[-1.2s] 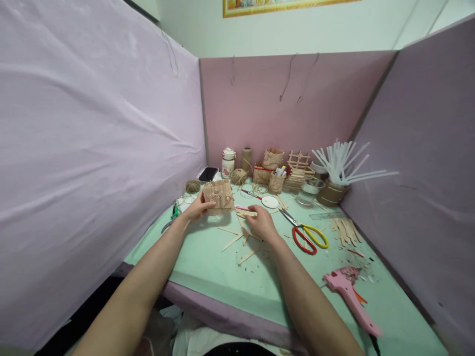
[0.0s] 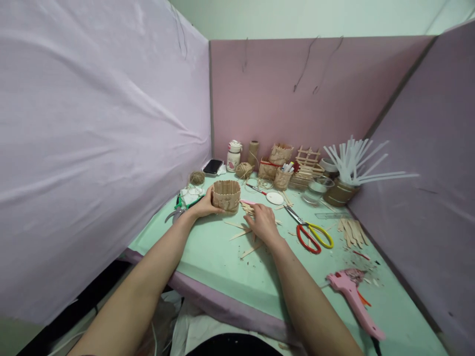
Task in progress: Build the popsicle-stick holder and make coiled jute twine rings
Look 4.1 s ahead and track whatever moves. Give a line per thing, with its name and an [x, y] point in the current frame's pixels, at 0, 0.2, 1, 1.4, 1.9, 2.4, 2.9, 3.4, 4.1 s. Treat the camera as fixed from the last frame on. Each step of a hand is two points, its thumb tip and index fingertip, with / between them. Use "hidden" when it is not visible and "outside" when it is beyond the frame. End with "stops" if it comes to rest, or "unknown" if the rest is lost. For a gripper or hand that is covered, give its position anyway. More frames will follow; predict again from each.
popsicle-stick holder: [226, 197] [226, 197] [223, 182] [221, 182] [222, 185] [225, 189] [221, 193] [215, 185] hidden
bunch of loose popsicle sticks: [246, 222] [247, 221] [249, 212] [248, 211] [248, 212] [249, 214] [249, 213] [253, 221] [253, 221]
left hand: [224, 212]/[219, 182] [224, 208]/[220, 185] [226, 195]/[208, 175] [221, 195]/[206, 177] [227, 197]/[207, 181] [229, 202]/[210, 185] [227, 201]/[208, 182] [212, 185]/[212, 176] unknown
right hand: [247, 215]/[250, 206] [247, 213]/[249, 205] [250, 211]/[251, 204] [249, 211]/[250, 205] [249, 212]/[250, 206] [250, 211]/[250, 206] [251, 210]/[251, 205] [266, 201]/[267, 197] [269, 204]/[269, 200]

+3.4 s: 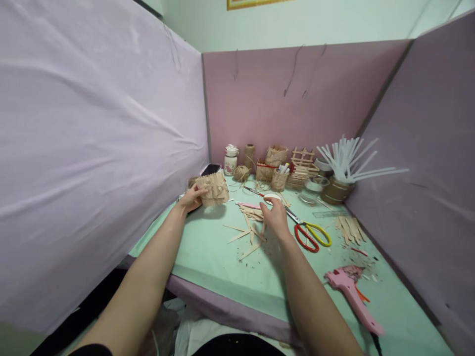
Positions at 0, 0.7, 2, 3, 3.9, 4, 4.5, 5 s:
bunch of loose popsicle sticks: [250, 223] [250, 223] [249, 228] [200, 211] stops
pink craft pen: [249, 206] [249, 206] [249, 206] [244, 201] [292, 189] [294, 182] [281, 170] [285, 170]
single popsicle stick: hidden hidden hidden [240, 218] [239, 212] [241, 211] [240, 210] [232, 206]
right hand: [263, 202]/[263, 198] [265, 205]/[266, 201] [259, 248]/[254, 216] [249, 202]/[250, 202] [303, 189]/[301, 190] [305, 178]/[303, 179] [286, 160]/[281, 163] [287, 200]/[287, 199]

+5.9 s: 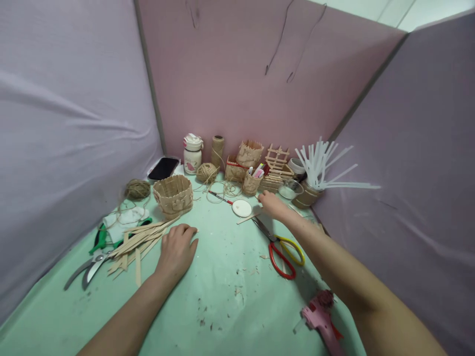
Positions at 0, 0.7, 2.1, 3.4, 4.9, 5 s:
large jute twine ball: [207, 173] [207, 173] [203, 174] [275, 133] [204, 224] [204, 224]
few popsicle stick offcuts: [253, 213] [264, 205] hidden [266, 206] stops
left hand: [195, 237]/[197, 232] [195, 239]/[197, 233] [197, 240]/[202, 243] [274, 280]/[259, 231] [213, 232]/[198, 206] [213, 231]/[198, 206]
right hand: [264, 207]/[261, 205] [273, 214]/[273, 214] [198, 178]/[208, 166] [284, 140]/[282, 132] [224, 190]/[228, 186] [224, 186]/[229, 184]

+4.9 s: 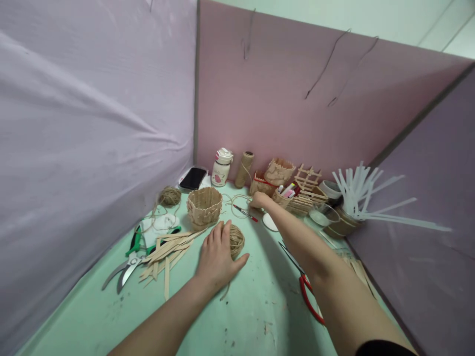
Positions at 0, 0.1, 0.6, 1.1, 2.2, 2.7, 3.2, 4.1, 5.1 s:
tall jute twine spool: [245, 169] [245, 169] [245, 169] [245, 169] [249, 159] [266, 170] [253, 177] [235, 173] [237, 171]
loose length of jute twine: [246, 205] [246, 204] [281, 181] [399, 229] [282, 315] [281, 321] [276, 247] [289, 156] [391, 246]
left hand: [243, 251]/[229, 221] [243, 251]/[229, 221] [245, 253]/[231, 221] [238, 251]/[231, 222] [254, 151]/[244, 146] [265, 161]/[258, 154] [256, 177]/[250, 163] [249, 157]/[241, 149] unknown
right hand: [251, 205]/[254, 202] [251, 202]/[255, 199] [281, 168]/[285, 171] [383, 206]/[383, 211] [262, 205]/[263, 202] [290, 329]/[261, 268] [288, 249]/[288, 248] [291, 146]/[298, 147] [413, 245]/[408, 249]

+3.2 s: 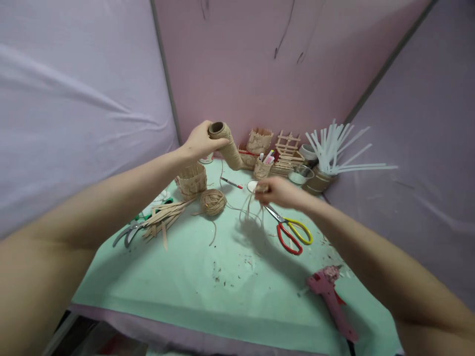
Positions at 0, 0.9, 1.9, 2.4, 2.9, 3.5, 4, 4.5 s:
tall jute twine spool: [226, 145] [215, 148] stops
loose length of jute twine: [254, 205] [260, 123] [355, 193] [245, 254] [241, 265] stops
left hand: [224, 143]/[219, 131] [224, 129]/[216, 122] unknown
right hand: [256, 199]/[257, 199] [252, 109]/[260, 109] [354, 181]/[352, 186] [274, 255]/[261, 228] [202, 150]/[207, 152] [219, 113]/[216, 109] [224, 124]/[225, 123] [238, 154]/[240, 150]

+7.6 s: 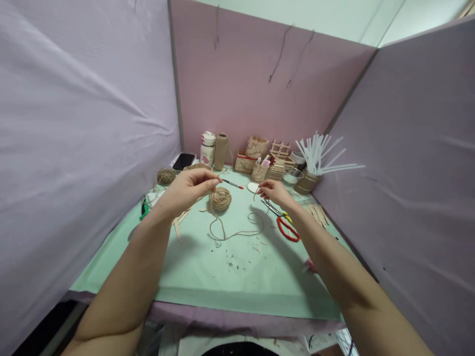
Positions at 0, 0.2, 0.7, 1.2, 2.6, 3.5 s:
loose length of jute twine: [237, 232] [234, 231] [224, 229] [251, 224] [232, 173] [236, 176]
left hand: [221, 180]/[221, 183] [233, 196]/[232, 198] [236, 203]/[234, 207] [242, 220]/[240, 220] [211, 197]/[214, 189] [222, 202]/[231, 186]
right hand: [262, 189]/[259, 187] [257, 186]/[256, 182] [243, 201]/[239, 199] [270, 198]/[268, 200] [232, 167]/[234, 164] [294, 196]/[291, 195]

